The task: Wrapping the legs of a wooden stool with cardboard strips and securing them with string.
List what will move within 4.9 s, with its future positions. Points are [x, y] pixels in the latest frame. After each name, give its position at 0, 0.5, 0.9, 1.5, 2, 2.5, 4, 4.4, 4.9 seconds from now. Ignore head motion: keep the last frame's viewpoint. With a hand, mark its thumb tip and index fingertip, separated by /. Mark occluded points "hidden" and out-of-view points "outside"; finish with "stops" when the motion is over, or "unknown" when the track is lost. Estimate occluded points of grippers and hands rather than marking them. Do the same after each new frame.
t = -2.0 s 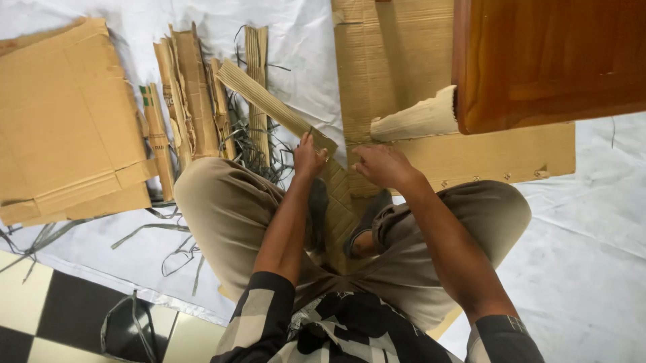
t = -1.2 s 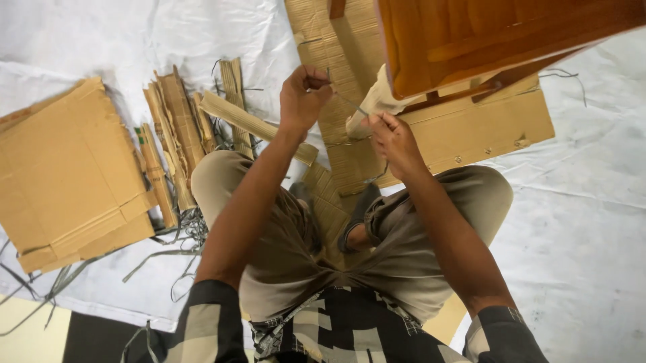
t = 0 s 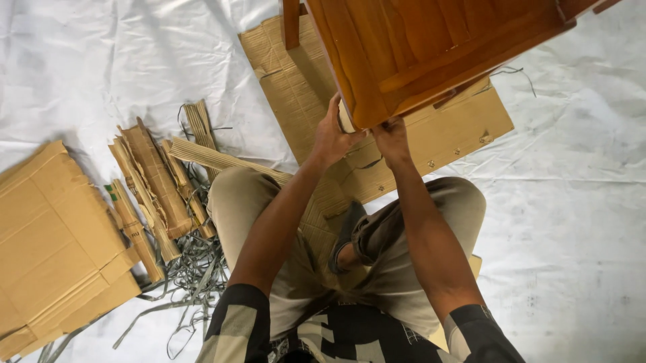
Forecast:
dark grey plastic string: [373, 159] [377, 165] [371, 138] [365, 136] [357, 127] [352, 135] stops
left hand: [368, 133]/[344, 90] [367, 135]/[343, 98] [363, 135]/[335, 99] [340, 132]/[337, 121] [342, 127]/[340, 124] [342, 132]/[341, 130] [347, 161]/[348, 158] [345, 160]/[346, 158] [339, 165]/[337, 164]
right hand: [372, 115]/[367, 127] [381, 120]/[375, 126] [351, 135]/[365, 130] [350, 135]/[366, 134] [369, 125]/[377, 126] [366, 125]/[367, 130] [350, 133]/[354, 137] [343, 137]/[351, 136] [352, 140]/[350, 137]

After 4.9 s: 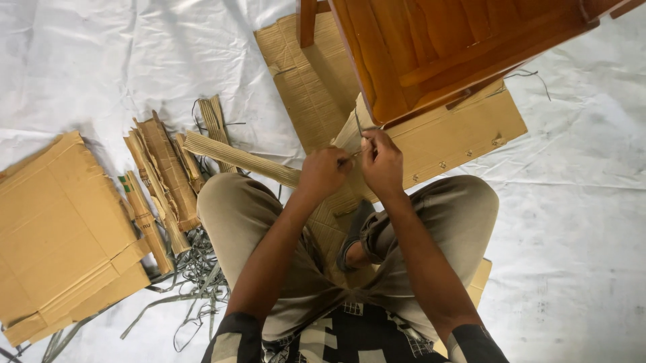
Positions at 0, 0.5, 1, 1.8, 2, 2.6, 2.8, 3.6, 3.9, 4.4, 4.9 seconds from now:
left hand: [350, 165]/[348, 163] [346, 122]/[349, 123] [341, 122]/[350, 122] [357, 130]/[347, 125] [364, 130]/[361, 128] [360, 131]/[361, 133] [361, 132]/[363, 134] [356, 147]/[353, 145] [351, 132]/[350, 131] [354, 116]/[350, 121] [349, 119]/[352, 126]

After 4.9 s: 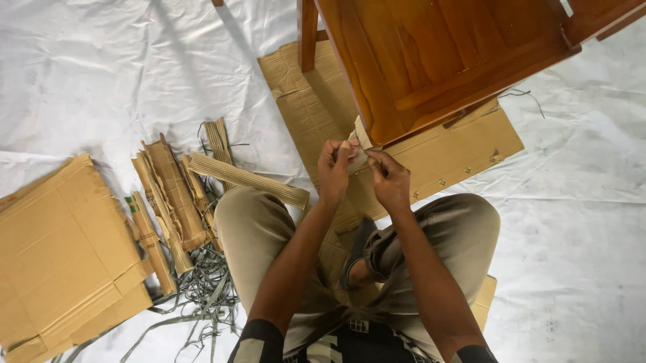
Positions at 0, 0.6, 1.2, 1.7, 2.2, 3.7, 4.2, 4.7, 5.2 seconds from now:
left hand: [347, 142]/[349, 147] [342, 143]/[338, 140] [349, 157]/[319, 153] [356, 146]/[353, 148] [353, 144]/[352, 144] [357, 153]/[358, 150] [359, 152]/[365, 153] [356, 153]/[360, 152] [356, 153]/[360, 152]

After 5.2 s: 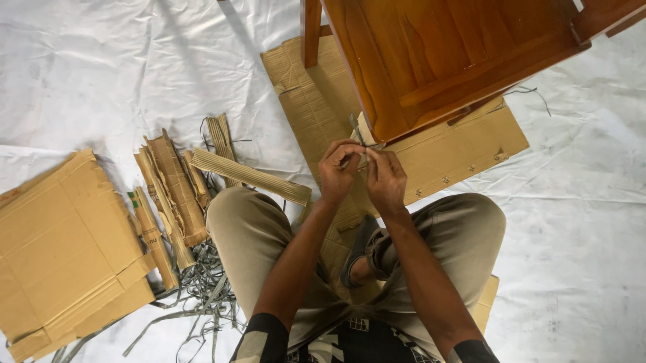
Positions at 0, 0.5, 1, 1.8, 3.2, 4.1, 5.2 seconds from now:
left hand: [359, 152]/[363, 150] [358, 158]/[355, 151] [359, 157]/[359, 153] [353, 140]/[355, 138] [379, 155]/[358, 127] [379, 150]/[359, 126] [360, 167]/[351, 138]
right hand: [369, 154]/[366, 151] [363, 158]/[361, 154] [364, 159]/[364, 156] [376, 167]/[378, 169] [379, 176]/[386, 149] [431, 117]/[452, 103] [446, 130]/[437, 125]

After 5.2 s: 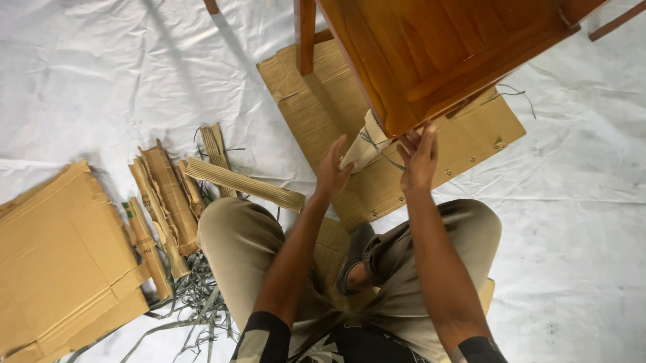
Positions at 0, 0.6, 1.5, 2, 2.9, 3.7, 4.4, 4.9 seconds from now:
dark grey plastic string: hidden hidden hidden [203, 230] [292, 208] [336, 194] [353, 176] [374, 179]
left hand: [354, 166]/[345, 137] [303, 209]/[300, 196] [211, 226]/[200, 219] [211, 229]/[199, 224] [297, 222]/[302, 221] [333, 201]/[337, 196] [328, 172]/[325, 170] [339, 148]/[339, 127]
right hand: [437, 125]/[428, 122] [358, 156]/[373, 155] [273, 241]/[272, 230] [270, 242]/[269, 234] [295, 194]/[295, 199] [338, 197]/[338, 198] [370, 181]/[375, 181] [385, 148]/[387, 154]

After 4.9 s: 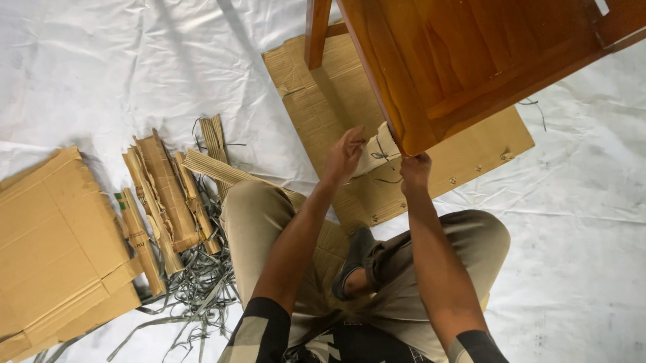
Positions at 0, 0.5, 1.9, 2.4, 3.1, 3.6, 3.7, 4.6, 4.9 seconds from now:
dark grey plastic string: [392, 180] [391, 179] [382, 176] [366, 177] [367, 172] [367, 167] stops
left hand: [361, 148]/[363, 127] [361, 150]/[368, 134] [363, 165]/[362, 162] [364, 170]/[360, 167] [366, 179]/[363, 175] [368, 179]/[366, 174] [364, 182]/[364, 174] [369, 176]/[365, 173] [371, 174]/[368, 171]
right hand: [405, 149]/[407, 156] [400, 152]/[404, 146] [389, 173]/[386, 172] [369, 173]/[369, 175] [370, 172]/[370, 173] [365, 166]/[368, 166] [366, 169]/[370, 169] [369, 169]/[369, 164] [370, 169]/[369, 164]

